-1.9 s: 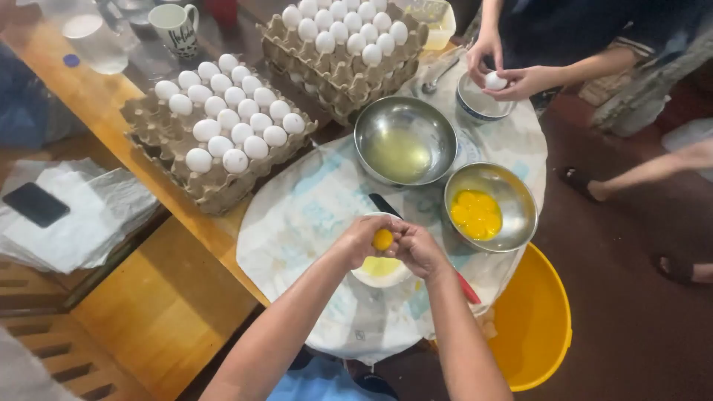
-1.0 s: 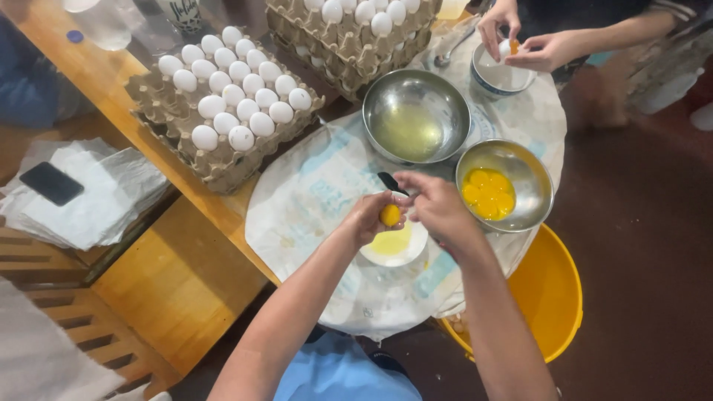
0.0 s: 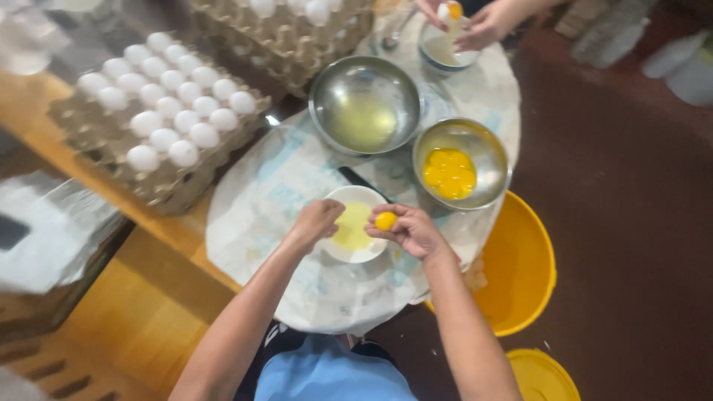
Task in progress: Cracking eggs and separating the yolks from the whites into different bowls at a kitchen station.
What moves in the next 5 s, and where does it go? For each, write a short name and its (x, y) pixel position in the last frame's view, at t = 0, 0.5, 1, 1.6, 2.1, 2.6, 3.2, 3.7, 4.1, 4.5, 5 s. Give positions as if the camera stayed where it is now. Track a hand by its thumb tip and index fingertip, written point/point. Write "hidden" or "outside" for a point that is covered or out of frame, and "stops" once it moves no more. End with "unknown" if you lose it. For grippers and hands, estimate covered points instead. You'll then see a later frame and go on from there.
red-handled knife with black blade: (381, 202) (381, 202) (381, 202) (391, 197) (414, 219) (411, 220) (410, 218) stops
egg yolk: (385, 222) (442, 176) hidden hidden hidden hidden hidden hidden hidden hidden hidden
white egg: (263, 6) (263, 6) outside outside (303, 79) (359, 205) (357, 211) (356, 218) (354, 227) (355, 227) (353, 219)
left hand: (341, 208)/(341, 208) (347, 175)/(356, 177) (267, 26)/(264, 11) (285, 24)/(264, 0) (297, 72)/(304, 79) (354, 199)/(363, 198) (356, 201)/(360, 205) (362, 214)/(360, 209) (359, 217)/(362, 209) (361, 217)/(364, 207) (352, 217)/(359, 206)
right hand: (393, 232)/(377, 209) (439, 191)/(435, 161) (470, 179)/(465, 163) (415, 218)/(410, 208) (433, 239)/(427, 234) (429, 245)/(432, 242) (429, 240)/(434, 236) (374, 225)/(377, 200) (353, 230)/(350, 212) (355, 226)/(351, 210) (378, 190)/(375, 167)

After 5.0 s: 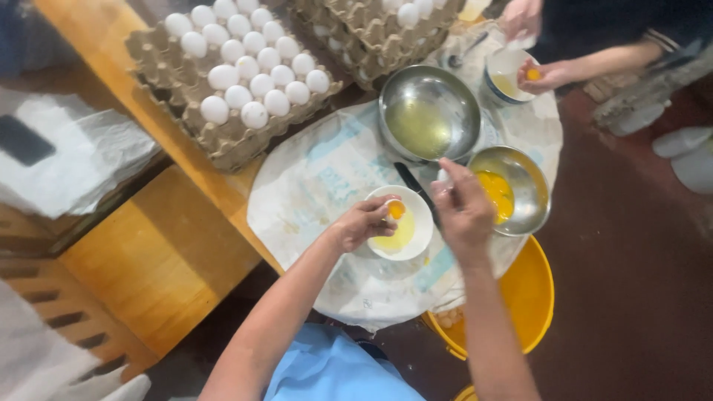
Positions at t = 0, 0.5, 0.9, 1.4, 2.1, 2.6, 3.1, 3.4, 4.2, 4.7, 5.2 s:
white egg: (393, 208) (390, 204) (397, 204) (392, 205) (393, 186) (374, 197) (575, 240) hidden hidden hidden hidden
eggshell half: (443, 177) (542, 244) hidden hidden hidden hidden hidden hidden hidden hidden hidden
left hand: (389, 206)/(395, 199) (386, 200)/(392, 192) (393, 201)/(400, 194) (396, 209)/(398, 197) (397, 197)/(398, 175) (368, 219)/(382, 201) (591, 252)/(589, 227) (444, 180)/(448, 174) (391, 186)/(399, 200) (410, 202)/(412, 208) (401, 183)/(399, 185)
right hand: (438, 184)/(442, 161) (534, 250)/(551, 230) (427, 234)/(421, 208) (398, 226)/(396, 206) (408, 224)/(401, 197) (410, 227)/(403, 200) (414, 235)/(416, 205) (402, 225)/(400, 201) (431, 197)/(406, 181) (405, 230)/(405, 212) (406, 223)/(397, 198)

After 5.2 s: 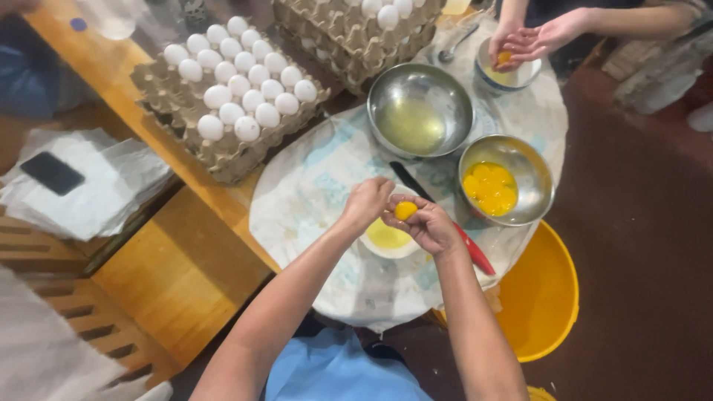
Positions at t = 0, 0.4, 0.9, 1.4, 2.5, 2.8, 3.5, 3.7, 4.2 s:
egg yolk: (405, 211) (395, 211) (388, 210) (402, 219) (394, 213) (410, 211) (413, 217) (468, 186) hidden
left hand: (395, 182)/(396, 185) (402, 190)/(407, 197) (392, 190)/(401, 199) (395, 189)/(396, 192) (404, 198)/(406, 205) (398, 182)/(404, 189) (381, 198)/(382, 200) (389, 183)/(394, 184) (392, 34)/(381, 45)
right hand: (405, 222)/(394, 198) (417, 206)/(396, 190) (431, 216)/(411, 190) (403, 229)/(394, 206) (398, 226)/(395, 206) (415, 223)/(403, 196) (419, 231)/(407, 205) (466, 204)/(463, 170) (511, 187)/(514, 167)

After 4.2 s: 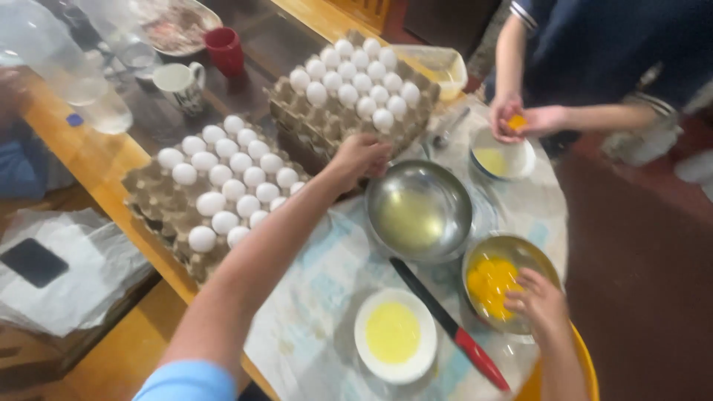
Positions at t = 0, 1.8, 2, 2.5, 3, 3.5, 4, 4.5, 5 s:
red-handled knife with black blade: (449, 323) (209, 364) (347, 335) (423, 360) (396, 363) (442, 350) (433, 350) stops
white egg: (383, 119) hidden (272, 341) (382, 332) (384, 332) (382, 344) (383, 352) stops
left hand: (392, 145)/(382, 155) (82, 382)/(110, 370) (258, 345)/(266, 332) (375, 326)/(379, 321) (382, 325)/(385, 326) (384, 343)/(386, 332) (385, 345)/(387, 333) (381, 339)/(386, 326) (378, 341)/(386, 328)
right hand: (521, 297)/(522, 271) (239, 357)/(250, 363) (363, 354)/(362, 351) (438, 389)/(443, 385) (408, 392)/(417, 393) (448, 370)/(460, 368) (379, 364)/(380, 342) (372, 364)/(373, 342) (370, 365)/(373, 344)

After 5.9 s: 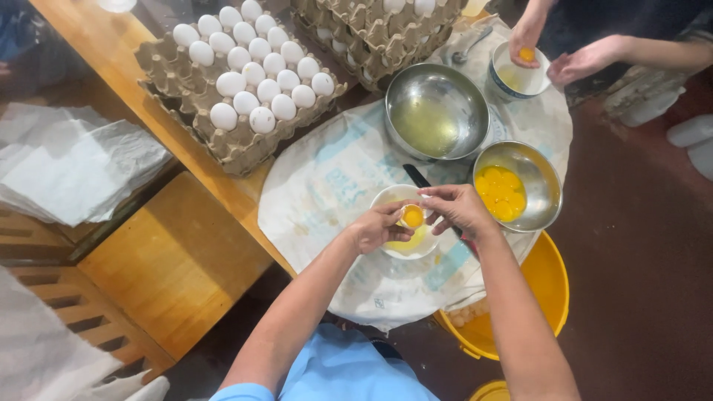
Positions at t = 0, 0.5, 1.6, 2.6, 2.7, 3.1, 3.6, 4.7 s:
white egg: (410, 216) (404, 214) (406, 210) (401, 205) (400, 199) (385, 202) (378, 199) hidden
left hand: (403, 212)/(414, 203) (397, 210)/(406, 202) (399, 204)/(411, 195) (407, 207)/(409, 196) (408, 201)/(409, 188) (385, 211)/(388, 190) (380, 219)/(389, 212) (420, 169)/(432, 158)
right hand: (418, 205)/(422, 192) (432, 199)/(432, 185) (419, 227)/(408, 193) (408, 229)/(399, 204) (410, 229)/(400, 202) (418, 231)/(408, 204) (421, 228)/(412, 203) (416, 229)/(407, 206)

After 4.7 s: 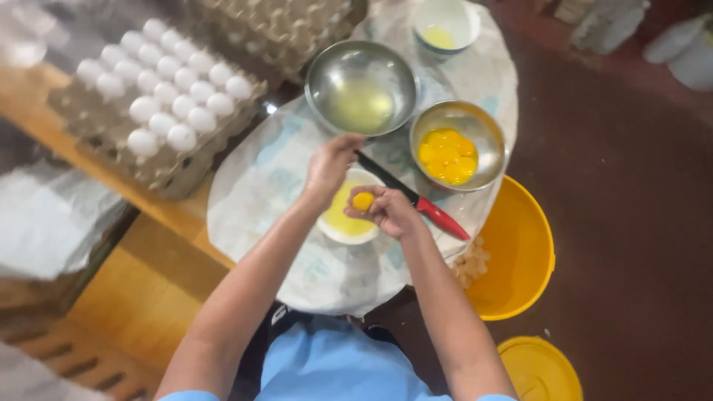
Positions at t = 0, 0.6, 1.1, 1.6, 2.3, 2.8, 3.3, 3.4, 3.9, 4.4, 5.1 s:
egg yolk: (363, 200) (360, 193) (352, 196) (354, 194) (365, 192) (356, 195) (354, 199) (358, 193) (355, 194) (362, 192) (382, 199)
left hand: (354, 155)/(364, 141) (353, 175)/(365, 182) (347, 172)/(364, 183) (364, 172)/(370, 181) (354, 176)/(365, 180) (352, 172)/(369, 184) (354, 169)/(360, 180) (342, 163)/(349, 171) (350, 168)/(367, 181) (350, 161)/(358, 173) (336, 189)/(339, 187)
right hand: (370, 215)/(357, 193) (373, 198)/(356, 179) (376, 170)/(341, 153) (366, 208)/(351, 177) (377, 200)/(358, 178) (379, 180)/(353, 163) (360, 206)/(343, 182) (364, 205)/(347, 182) (391, 177)/(360, 155) (369, 200)/(353, 176) (388, 210)/(373, 185)

